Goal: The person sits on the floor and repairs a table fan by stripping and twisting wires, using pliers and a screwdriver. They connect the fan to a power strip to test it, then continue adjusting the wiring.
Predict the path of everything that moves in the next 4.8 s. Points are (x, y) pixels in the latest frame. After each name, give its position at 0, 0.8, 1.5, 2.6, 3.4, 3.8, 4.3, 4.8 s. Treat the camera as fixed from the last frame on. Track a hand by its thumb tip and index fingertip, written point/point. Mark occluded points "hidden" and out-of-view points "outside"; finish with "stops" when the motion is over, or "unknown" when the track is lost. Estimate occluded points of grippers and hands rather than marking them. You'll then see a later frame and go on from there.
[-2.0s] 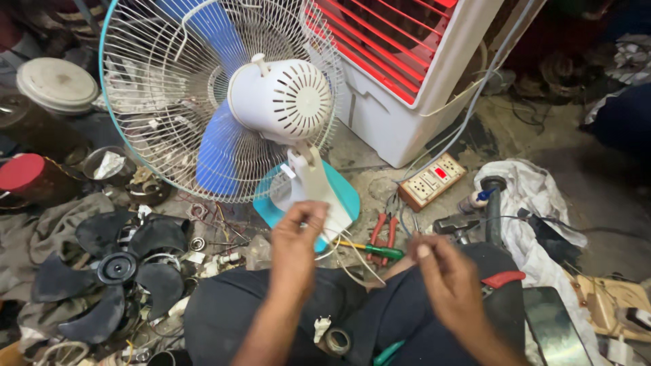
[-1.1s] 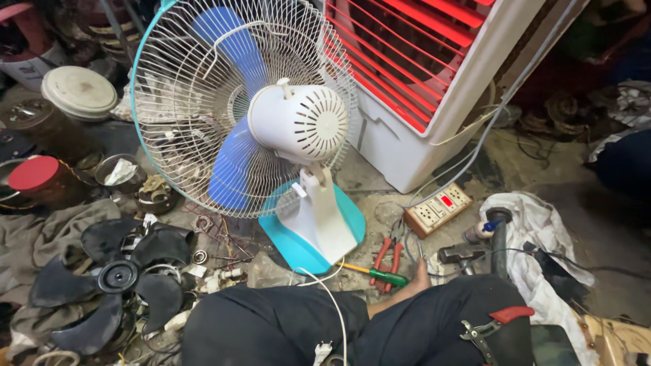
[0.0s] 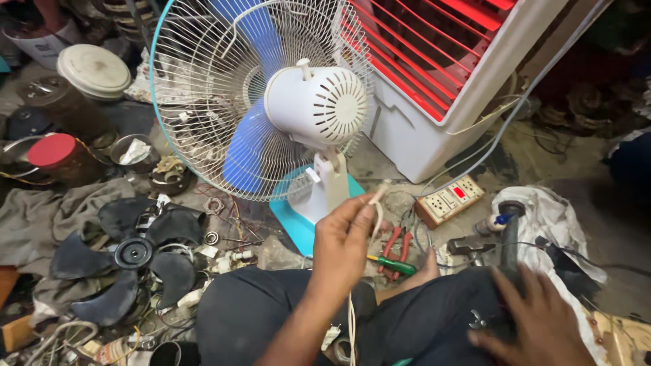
white fan power cord: (364, 249) (383, 263) (373, 271) (383, 266) (370, 270) (344, 291) (359, 297) (375, 306)
red-handled wire stripper: (486, 325) (458, 258) (446, 252) (572, 218) outside (461, 271) (439, 279) (464, 249)
left hand: (370, 206)/(381, 197) (402, 227)/(406, 228) (396, 239)/(399, 238) (395, 229)/(402, 217) (388, 244)/(387, 224) (349, 239)/(358, 231) (380, 250)/(378, 236) (393, 263)/(395, 255)
right hand: (478, 324)/(490, 268) (442, 270)/(447, 225) (434, 262)/(443, 242) (468, 223)/(463, 196) outside (413, 269)/(425, 212) (398, 277)/(410, 222) (411, 254)/(414, 230)

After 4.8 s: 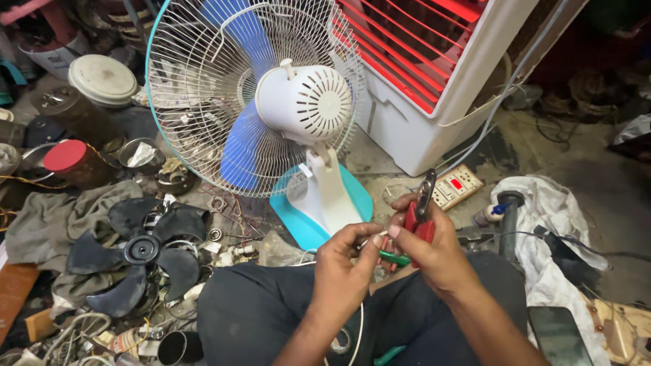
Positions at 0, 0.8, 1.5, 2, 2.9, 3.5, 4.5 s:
white fan power cord: (362, 280) (360, 284) (361, 285) (355, 275) (360, 281) (353, 265) (361, 284)
red-handled wire stripper: (421, 211) (420, 219) (407, 222) (384, 247) (390, 259) (404, 248) (390, 248)
left hand: (379, 240)/(380, 233) (368, 242)/(365, 243) (365, 246)/(365, 239) (357, 232)/(358, 228) (367, 244)/(370, 240) (347, 231)/(351, 222) (361, 229)/(365, 228)
right hand: (396, 232)/(400, 210) (391, 235)/(395, 211) (376, 239)/(382, 214) (381, 269)/(369, 215) (384, 275)/(379, 224) (392, 261)/(397, 214) (385, 265)/(388, 208)

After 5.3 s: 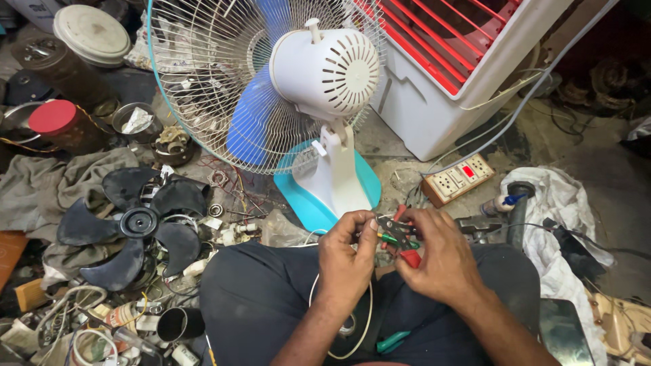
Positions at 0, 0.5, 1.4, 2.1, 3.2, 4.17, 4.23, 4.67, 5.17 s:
white fan power cord: (368, 277) (368, 277) (361, 259) (367, 271) (367, 264) (365, 267) (366, 267) (359, 260) (374, 268)
red-handled wire stripper: (402, 239) (403, 241) (449, 227) (406, 210) (393, 248) (396, 247) (401, 247) (519, 281) (531, 307)
left hand: (374, 223)/(374, 220) (374, 225)/(373, 221) (342, 225)/(349, 223) (370, 243)/(368, 237) (367, 236)/(365, 234) (368, 237)/(367, 238) (368, 239)/(367, 240) (317, 236)/(322, 237) (383, 228)/(387, 230)
right hand: (397, 254)/(405, 215) (401, 254)/(409, 218) (441, 210)/(444, 186) (381, 228)/(384, 207) (388, 268)/(387, 222) (394, 267)/(396, 233) (397, 267)/(399, 235) (508, 291)/(527, 260) (566, 213)/(646, 182)

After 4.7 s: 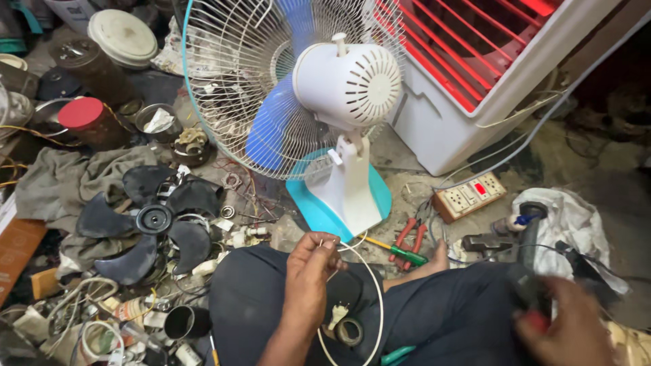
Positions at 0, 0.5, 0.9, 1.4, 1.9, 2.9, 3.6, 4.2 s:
white fan power cord: (371, 270) (387, 280) (395, 290) (393, 281) (386, 293) stops
red-handled wire stripper: (533, 303) (549, 332) stops
left hand: (330, 244)/(335, 246) (398, 240)/(402, 243) (411, 249)/(414, 256) (408, 265)/(414, 240) (398, 261)/(403, 245) (392, 252)/(395, 245) (389, 255)/(394, 246) (396, 254)/(399, 246)
right hand: (520, 313)/(541, 283) (589, 237)/outside (433, 253)/(436, 235) (435, 255)/(436, 245) (424, 247)/(417, 257) (420, 242)/(412, 243) (425, 239)/(405, 247) (426, 235)/(408, 241)

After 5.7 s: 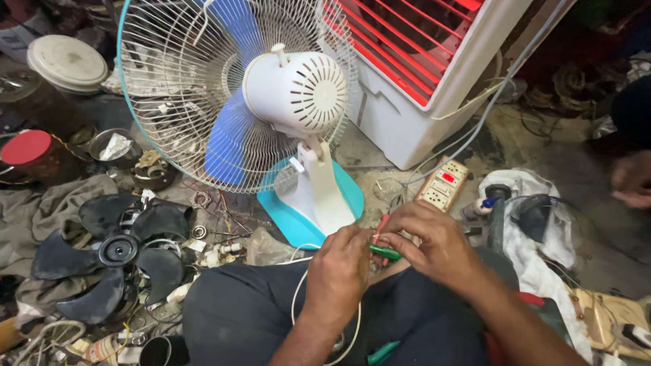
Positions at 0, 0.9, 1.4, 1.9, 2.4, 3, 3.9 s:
left hand: (365, 247)/(369, 235) (355, 242)/(356, 234) (351, 237)/(344, 242) (351, 238)/(344, 238) (358, 242)/(349, 242) (357, 244)/(350, 243) (354, 249)/(347, 242)
right hand: (387, 237)/(386, 230) (378, 242)/(376, 228) (403, 216)/(384, 227) (389, 232)/(370, 234) (386, 232)/(381, 223) (379, 233)/(367, 236) (383, 221)/(384, 233)

